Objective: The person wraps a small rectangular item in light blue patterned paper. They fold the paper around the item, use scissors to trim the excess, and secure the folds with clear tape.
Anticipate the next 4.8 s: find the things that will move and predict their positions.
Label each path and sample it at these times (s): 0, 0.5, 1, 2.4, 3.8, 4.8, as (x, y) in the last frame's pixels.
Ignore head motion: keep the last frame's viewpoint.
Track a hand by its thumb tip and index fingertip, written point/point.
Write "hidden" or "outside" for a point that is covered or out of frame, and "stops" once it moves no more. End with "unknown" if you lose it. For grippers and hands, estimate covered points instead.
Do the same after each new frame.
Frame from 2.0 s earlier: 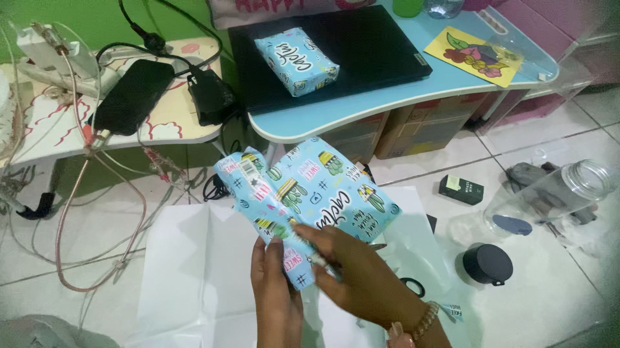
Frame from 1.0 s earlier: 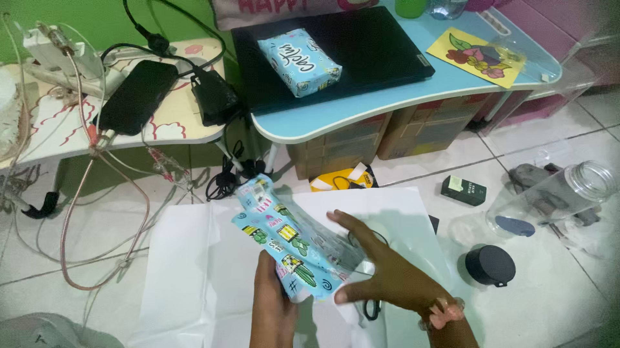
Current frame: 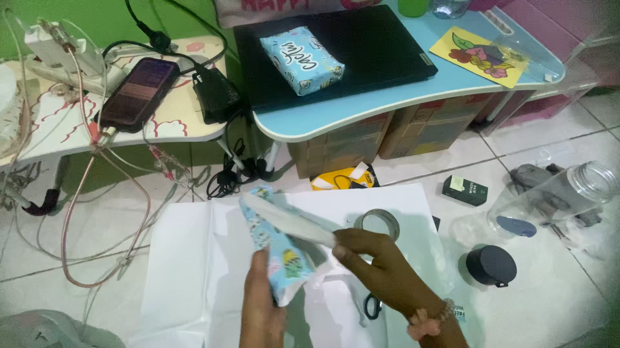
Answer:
light blue cactus-print wrapping paper bundle: (279, 244) (292, 238) (292, 240) (328, 242) (339, 245) (324, 250)
left hand: (264, 249)/(282, 244) (275, 245)/(289, 240) (272, 243)/(294, 232) (308, 238)/(308, 247) (321, 240)/(326, 235) (310, 237)/(298, 227)
right hand: (336, 251)/(332, 248) (336, 266)/(319, 241) (312, 274)/(297, 258) (326, 232)/(336, 224) (352, 216)/(354, 231) (319, 242)/(333, 215)

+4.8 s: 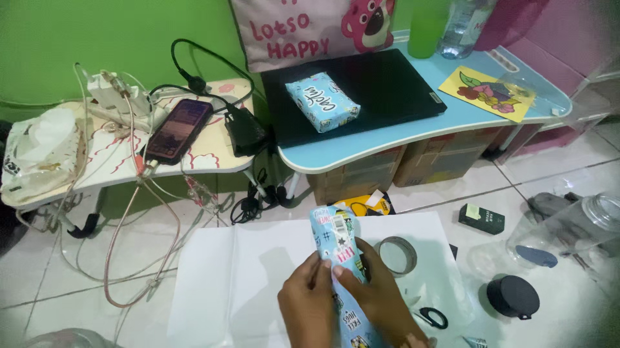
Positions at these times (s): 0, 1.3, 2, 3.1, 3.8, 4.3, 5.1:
light blue cactus-print wrapping paper bundle: (343, 276) (368, 267) (405, 249) (335, 249) (322, 279) (336, 275) (320, 281)
left hand: (329, 263)/(317, 252) (361, 257)/(345, 239) (371, 280)/(367, 277) (336, 262)/(322, 245) (301, 273)/(326, 261) (316, 257)/(320, 249) (292, 257)/(332, 251)
right hand: (338, 268)/(351, 242) (387, 245)/(359, 252) (433, 222)/(410, 221) (346, 244)/(349, 217) (334, 253)/(345, 227) (335, 266)/(353, 233) (324, 284)/(334, 242)

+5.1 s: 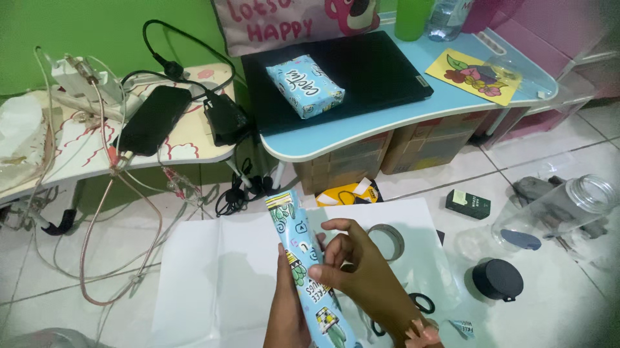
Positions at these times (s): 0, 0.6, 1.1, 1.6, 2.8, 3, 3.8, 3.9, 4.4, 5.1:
light blue cactus-print wrapping paper bundle: (308, 271) (317, 268) (308, 267) (296, 265) (324, 191) (330, 196) (305, 212) (309, 206) (322, 196) (337, 207)
left hand: (279, 247)/(320, 241) (296, 246)/(323, 251) (292, 244)/(315, 243) (291, 248)/(296, 240) (314, 184)/(320, 182) (318, 188)/(320, 180) (284, 191)/(294, 203) (293, 195)/(295, 199) (300, 193)/(300, 184) (320, 190)/(309, 176)
right hand: (311, 273)/(322, 231) (318, 255)/(341, 227) (325, 276)/(337, 260) (319, 290)/(310, 265) (330, 234)/(346, 197) (325, 245)/(341, 199) (307, 248)/(318, 210) (313, 242)/(322, 204) (334, 215)/(335, 183) (333, 203)/(341, 187)

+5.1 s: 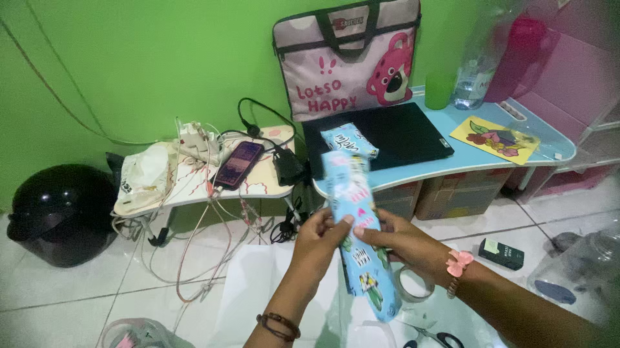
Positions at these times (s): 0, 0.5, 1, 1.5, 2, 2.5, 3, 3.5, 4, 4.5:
light blue cactus-print wrapping paper bundle: (360, 234) (361, 237) (374, 254) (382, 260) (371, 238) (357, 231) (402, 285) (386, 286) (365, 270) (356, 259)
left hand: (347, 218)/(341, 210) (352, 213)/(353, 210) (334, 209)/(327, 205) (340, 229)/(332, 237) (320, 208)/(314, 242) (302, 210)/(309, 226) (378, 314)/(370, 280) (381, 291)/(379, 285) (369, 253)/(357, 250) (357, 243)/(348, 238)
right hand: (356, 229)/(365, 221) (363, 249)/(355, 235) (380, 270)/(366, 253) (397, 284)/(386, 255) (406, 257)/(392, 225) (394, 254)/(390, 230) (410, 301)/(393, 281) (395, 250)/(381, 231) (372, 253)/(368, 242) (367, 246)/(357, 218)

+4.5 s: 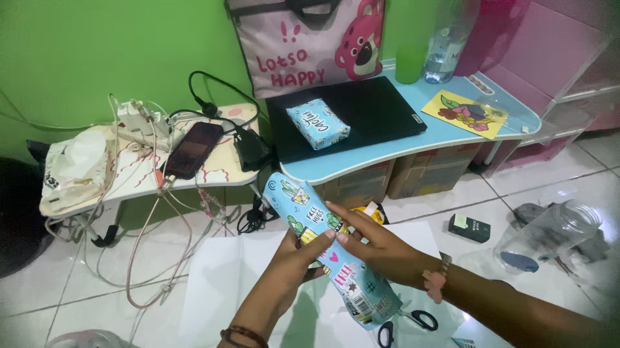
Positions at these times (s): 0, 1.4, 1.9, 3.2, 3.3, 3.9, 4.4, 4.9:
light blue cactus-print wrapping paper bundle: (329, 249) (361, 261) (362, 259) (332, 280) (327, 283) (291, 293) (288, 292) (285, 293)
black-handled scissors: (404, 320) (404, 320) (404, 320) (404, 320) (404, 320) (406, 321) (410, 340) outside
left hand: (329, 232)/(320, 226) (336, 229)/(335, 221) (339, 234)/(336, 233) (343, 269)/(341, 256) (334, 276)/(331, 266) (277, 258)/(305, 276) (281, 259)/(300, 270) (279, 253)/(280, 254)
right hand: (341, 236)/(328, 205) (352, 230)/(338, 228) (352, 232)/(340, 224) (360, 218)/(359, 223) (372, 222)/(367, 227) (425, 327)/(398, 303) outside/(407, 332) outside/(424, 347)

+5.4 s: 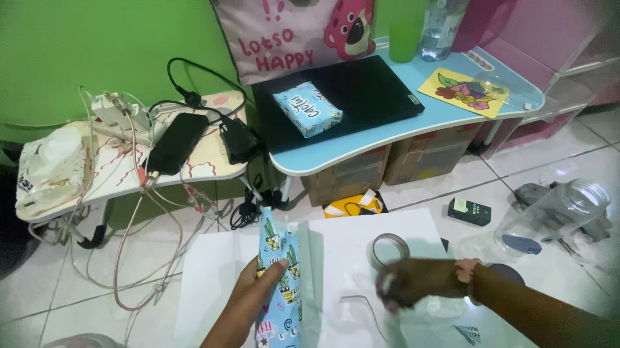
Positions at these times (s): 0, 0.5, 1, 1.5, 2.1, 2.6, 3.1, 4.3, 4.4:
light blue cactus-print wrapping paper bundle: (280, 282) (314, 288) (319, 288) (317, 287) (310, 294) (309, 296) (317, 297) stops
black-handled scissors: (389, 288) (346, 243) (347, 242) (353, 232) (366, 261) (357, 263) (354, 259) (360, 263) (358, 263)
left hand: (282, 264)/(282, 264) (323, 278)/(307, 261) (323, 256)/(323, 253) (317, 253)/(325, 255) (312, 260)/(317, 266) (316, 260)/(321, 269) (328, 266)/(331, 274) (334, 263)/(341, 270) (334, 262)/(341, 270)
right hand: (390, 301)/(384, 297) (338, 264)/(341, 221) (339, 262)/(343, 220) (348, 251)/(345, 221) (368, 285)/(354, 250) (360, 291)/(349, 249) (354, 282)/(348, 244) stops

